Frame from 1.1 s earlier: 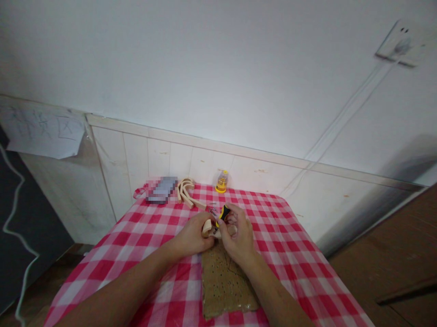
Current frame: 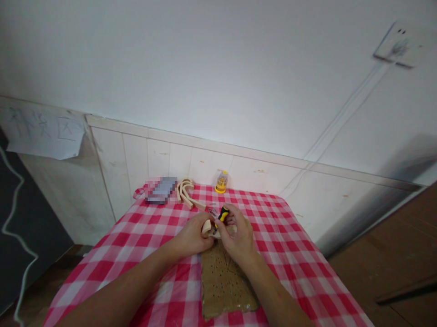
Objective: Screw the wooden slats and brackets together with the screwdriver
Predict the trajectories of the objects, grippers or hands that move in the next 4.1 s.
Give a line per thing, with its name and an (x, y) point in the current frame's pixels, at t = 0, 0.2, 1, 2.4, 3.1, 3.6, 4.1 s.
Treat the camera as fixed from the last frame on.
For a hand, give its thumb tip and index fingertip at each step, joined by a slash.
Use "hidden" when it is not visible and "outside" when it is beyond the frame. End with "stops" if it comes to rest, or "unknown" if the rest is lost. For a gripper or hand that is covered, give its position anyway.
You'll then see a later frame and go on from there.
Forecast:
yellow and black screwdriver: (223, 216) (221, 217) (222, 216) (223, 216) (222, 215) (223, 216) (236, 212)
right hand: (220, 220)/(222, 204) (222, 221)/(222, 205) (221, 220)/(222, 204) (218, 219)/(223, 202) (219, 219)/(222, 203) (219, 219)/(224, 204) (233, 213)/(239, 199)

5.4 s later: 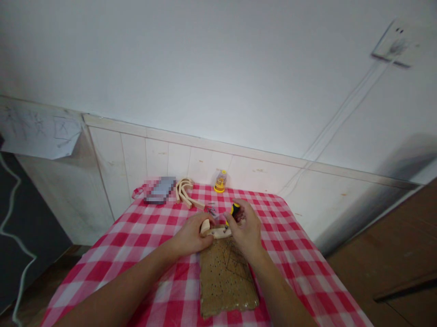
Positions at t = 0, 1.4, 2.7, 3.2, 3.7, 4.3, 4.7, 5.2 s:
yellow and black screwdriver: (234, 213) (234, 213) (265, 202) (253, 224) (253, 232) stops
brown perforated board: (226, 276) (226, 276) (226, 276) (224, 265) (223, 266) (221, 268) stops
left hand: (208, 237)/(215, 226) (209, 237)/(215, 221) (205, 239)/(216, 220) (206, 233)/(210, 218) (205, 234)/(207, 222) stops
right hand: (227, 211)/(232, 200) (232, 210)/(236, 202) (265, 191)/(270, 185) (243, 225)/(241, 219) (243, 227)/(239, 219) (241, 228)/(240, 221) stops

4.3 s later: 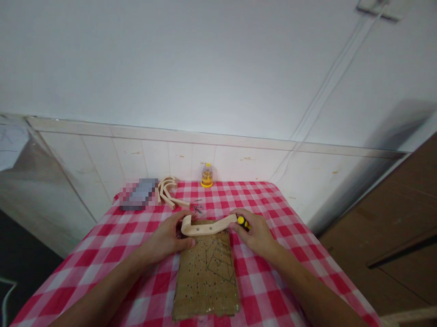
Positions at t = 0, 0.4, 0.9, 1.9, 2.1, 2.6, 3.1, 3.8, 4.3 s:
yellow and black screwdriver: (244, 223) (244, 223) (244, 224) (244, 222) (244, 222) (245, 222) (255, 207) (221, 206) (217, 210)
left hand: (195, 242)/(197, 218) (196, 241)/(197, 219) (195, 236)/(196, 221) (195, 237)/(196, 224) (193, 248)/(198, 221) (194, 248)/(197, 217) (195, 245)/(197, 223) (194, 237)/(195, 228) unknown
right hand: (230, 222)/(229, 215) (230, 222)/(229, 215) (230, 222)/(230, 217) (230, 221)/(229, 215) (230, 221)/(229, 216) (230, 222)/(229, 215) (247, 206)/(243, 200) (216, 201)/(217, 194) (213, 205)/(214, 199)

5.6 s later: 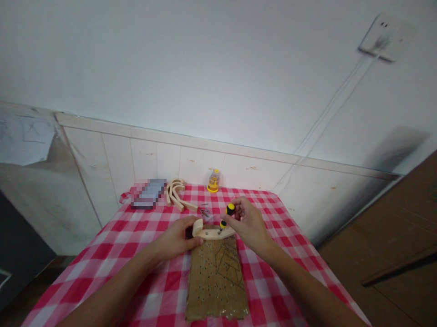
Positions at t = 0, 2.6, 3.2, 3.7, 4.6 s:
yellow and black screwdriver: (227, 215) (258, 282) (234, 227) (227, 211) (228, 211)
brown perforated board: (216, 275) (224, 272) (236, 251) stops
left hand: (205, 241)/(205, 231) (204, 248)/(200, 230) (181, 241)/(195, 230) (189, 208)/(193, 210) (192, 206)/(195, 207)
right hand: (223, 213)/(230, 209) (248, 276)/(228, 256) (237, 214)/(226, 206) (230, 218)/(224, 206) (230, 217)/(225, 205)

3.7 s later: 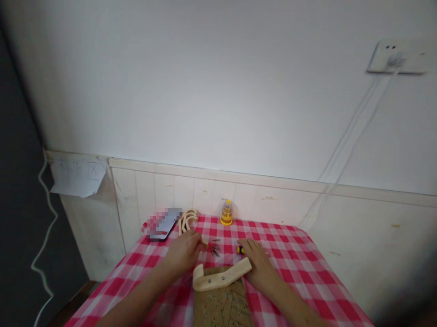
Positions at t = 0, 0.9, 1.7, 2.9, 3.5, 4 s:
curved wooden hook bracket: (193, 231) (198, 235) (211, 229) (230, 258) (213, 303) (212, 304)
left hand: (198, 244)/(202, 246) (202, 241)/(205, 243) (200, 243)/(204, 236) (206, 263)/(216, 254) (203, 318)/(202, 306) (203, 311)/(204, 301)
right hand: (244, 260)/(237, 244) (244, 260)/(237, 243) (244, 247)/(240, 242) (245, 238)/(247, 235) (237, 286)/(234, 285) (239, 296)/(236, 287)

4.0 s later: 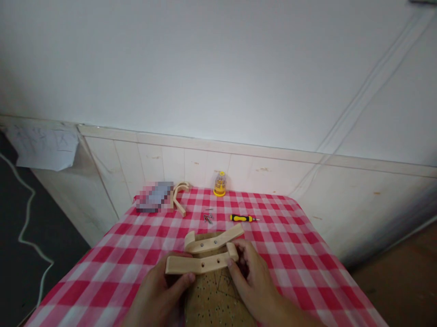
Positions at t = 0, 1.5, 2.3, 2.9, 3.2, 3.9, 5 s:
curved wooden hook bracket: (214, 243) (214, 243) (214, 243) (214, 243) (214, 243) (214, 243) (248, 204)
brown perforated board: (214, 296) (214, 296) (214, 296) (214, 296) (214, 296) (214, 296) (236, 240)
curved wooden hook bracket: (205, 264) (206, 266) (200, 278) (220, 252) (216, 260) (217, 261) (245, 217)
left hand: (196, 270)/(197, 262) (196, 267)/(196, 259) (193, 300)/(200, 295) (187, 262)/(180, 253) (186, 244)/(182, 226) (196, 265)/(194, 258) (243, 214)/(238, 206)
right hand: (231, 256)/(229, 249) (230, 256)/(231, 255) (229, 291)/(238, 267) (242, 273)/(233, 263) (242, 266)/(236, 261) (231, 251)/(235, 242) (258, 220)/(263, 216)

